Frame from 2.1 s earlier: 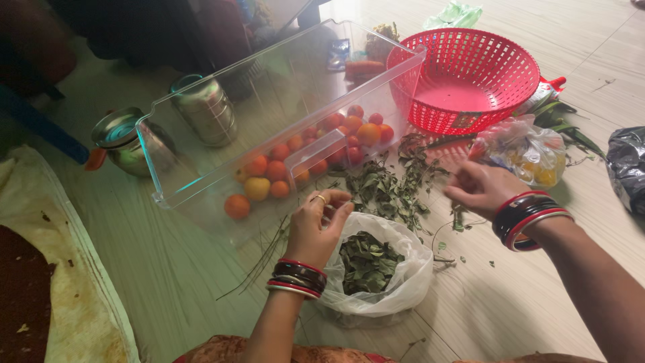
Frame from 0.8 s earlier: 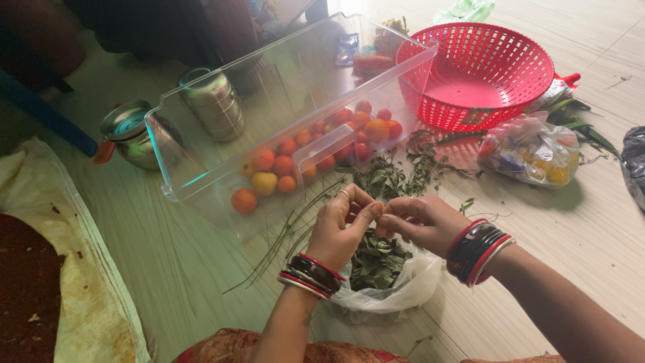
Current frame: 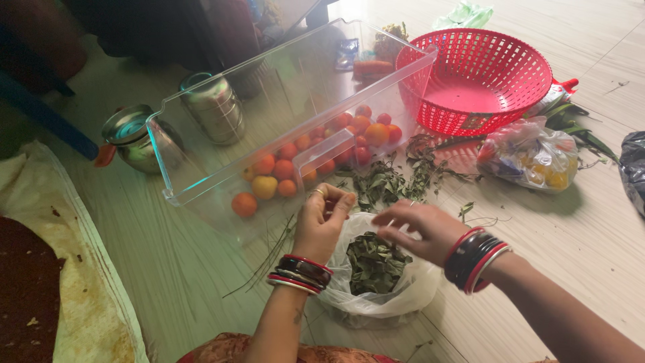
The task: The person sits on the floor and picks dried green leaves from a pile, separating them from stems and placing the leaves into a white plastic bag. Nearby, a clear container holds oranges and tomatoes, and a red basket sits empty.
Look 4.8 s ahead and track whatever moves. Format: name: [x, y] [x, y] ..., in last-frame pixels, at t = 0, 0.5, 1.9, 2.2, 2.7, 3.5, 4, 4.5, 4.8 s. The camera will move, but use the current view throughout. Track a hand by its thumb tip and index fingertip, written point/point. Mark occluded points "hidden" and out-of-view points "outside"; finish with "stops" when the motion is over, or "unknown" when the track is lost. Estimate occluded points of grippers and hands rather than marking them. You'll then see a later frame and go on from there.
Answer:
small curry leaf sprig: [465, 212] [465, 212] [465, 212] [465, 208] [466, 198] [466, 198] [461, 220] [452, 223] [452, 227]
left hand: [352, 195]/[348, 203] [376, 208]/[371, 214] [332, 185]/[328, 194] [330, 188]/[326, 191] [311, 182]/[311, 185] [332, 191]/[330, 194] [337, 196]/[335, 198] [337, 196]/[335, 198] [341, 202]/[337, 203]
right hand: [381, 235]/[377, 227] [378, 224]/[384, 221] [469, 233]/[475, 228] [470, 229]/[475, 223] [466, 233]/[480, 220] [477, 201]/[473, 190] [467, 214]/[459, 209] [463, 214]/[459, 206] [458, 191]/[447, 179]

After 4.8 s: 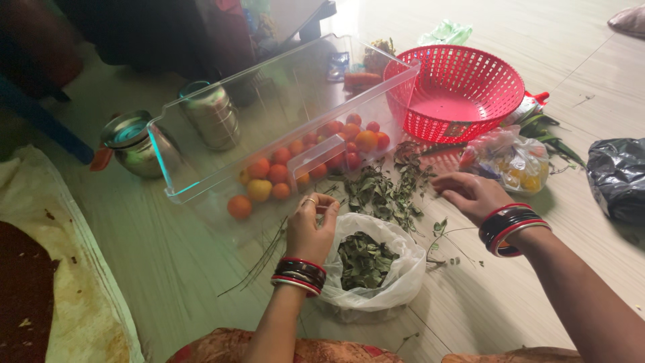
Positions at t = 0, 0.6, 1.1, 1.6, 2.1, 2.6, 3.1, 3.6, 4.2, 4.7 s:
small curry leaf sprig: [439, 228] [439, 228] [439, 228] [443, 239] [386, 225] [383, 236] hidden hidden hidden hidden
bare forked stem: [433, 256] [433, 256] [433, 256] [433, 256] [433, 256] [433, 256] [433, 256] [433, 256] [430, 257] [440, 224]
left hand: [335, 204]/[332, 205] [348, 214]/[349, 215] [344, 207]/[344, 208] [345, 209]/[345, 208] [348, 208]/[347, 208] [383, 239]/[375, 233] [366, 224]/[357, 225] [357, 212]/[344, 221] [359, 218]/[349, 219] [364, 226]/[355, 222]
right hand: [446, 194]/[435, 184] [458, 217]/[442, 202] [448, 238]/[429, 215] [449, 238]/[449, 234] [391, 224]/[390, 220] [387, 237]/[384, 236] [417, 209]/[409, 202] [459, 229]/[454, 227] [430, 241]/[444, 250] [464, 198]/[470, 178]

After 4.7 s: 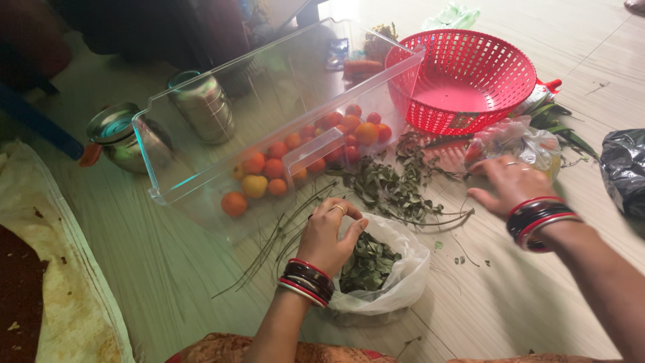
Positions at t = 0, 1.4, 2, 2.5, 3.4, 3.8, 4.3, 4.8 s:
large leafy curry branch: [388, 188] [403, 185] [387, 207] [380, 200] [369, 172] [381, 169] [370, 180] [361, 189]
left hand: [364, 222]/[355, 218] [372, 228]/[363, 191] [352, 199]/[345, 191] [329, 187]/[336, 177] [304, 176]/[313, 166] [298, 180]/[321, 178] [296, 185]/[313, 183] [311, 190]/[313, 176]
right hand: [470, 193]/[476, 172] [447, 185]/[426, 184] [437, 171]/[416, 169] [425, 212]/[418, 197] [433, 200]/[423, 194] [487, 142]/[472, 148] [486, 168]/[477, 164] [443, 224]/[441, 216]

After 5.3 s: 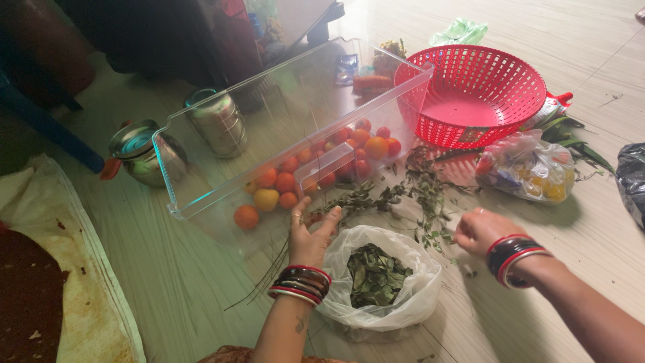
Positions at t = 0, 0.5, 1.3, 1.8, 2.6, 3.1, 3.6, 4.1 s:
large leafy curry branch: [358, 202] [355, 204] [374, 211] [382, 213] [377, 208] [372, 214] stops
thin curved stem: [466, 252] [472, 217] hidden hidden hidden hidden hidden hidden
left hand: [338, 212]/[309, 201] [321, 195]/[310, 193] [386, 215]/[367, 176] [363, 202]/[367, 192] [347, 201]/[365, 198] [383, 232]/[376, 208] [385, 229]/[382, 227] [378, 229]/[367, 231]
right hand: [458, 237]/[463, 234] [469, 186]/[462, 184] [436, 178]/[425, 159] [417, 192]/[405, 172] [393, 242]/[389, 244] [409, 231]/[413, 226] [404, 237]/[403, 232] [406, 234]/[409, 229]

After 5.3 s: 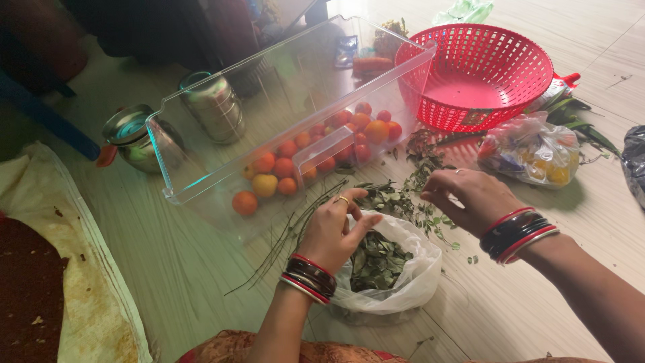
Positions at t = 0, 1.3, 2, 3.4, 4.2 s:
sprig with small light green leaves: [433, 222] [433, 222] [457, 233] [471, 241] [471, 246]
left hand: [377, 218]/[363, 196] [370, 208]/[359, 182] [370, 209]/[361, 188] [375, 216]/[369, 202] [372, 215]/[369, 203]
right hand: [424, 200]/[431, 197] [446, 225]/[429, 203] [467, 217]/[451, 206] [483, 182]/[483, 171] [462, 231]/[471, 227]

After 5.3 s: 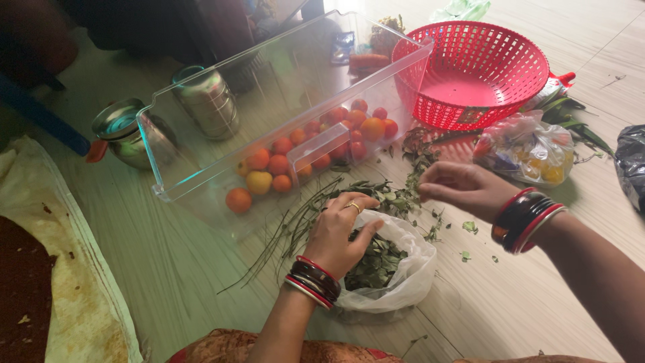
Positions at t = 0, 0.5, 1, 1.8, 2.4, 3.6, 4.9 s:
sprig with small light green leaves: [423, 205] [404, 205] [390, 215] [387, 208] [385, 214] [378, 212] [388, 207]
left hand: [378, 223]/[375, 205] [379, 222]/[378, 217] [380, 222]/[379, 217] [375, 206]/[369, 209] [378, 217]/[373, 217] [373, 202]/[365, 210] [378, 208]/[380, 205]
right hand: [428, 192]/[421, 193] [420, 197]/[416, 200] [389, 221]/[387, 206] [399, 208]/[394, 207] [393, 219]/[397, 220] [385, 221]/[387, 226] [397, 214]/[397, 214]

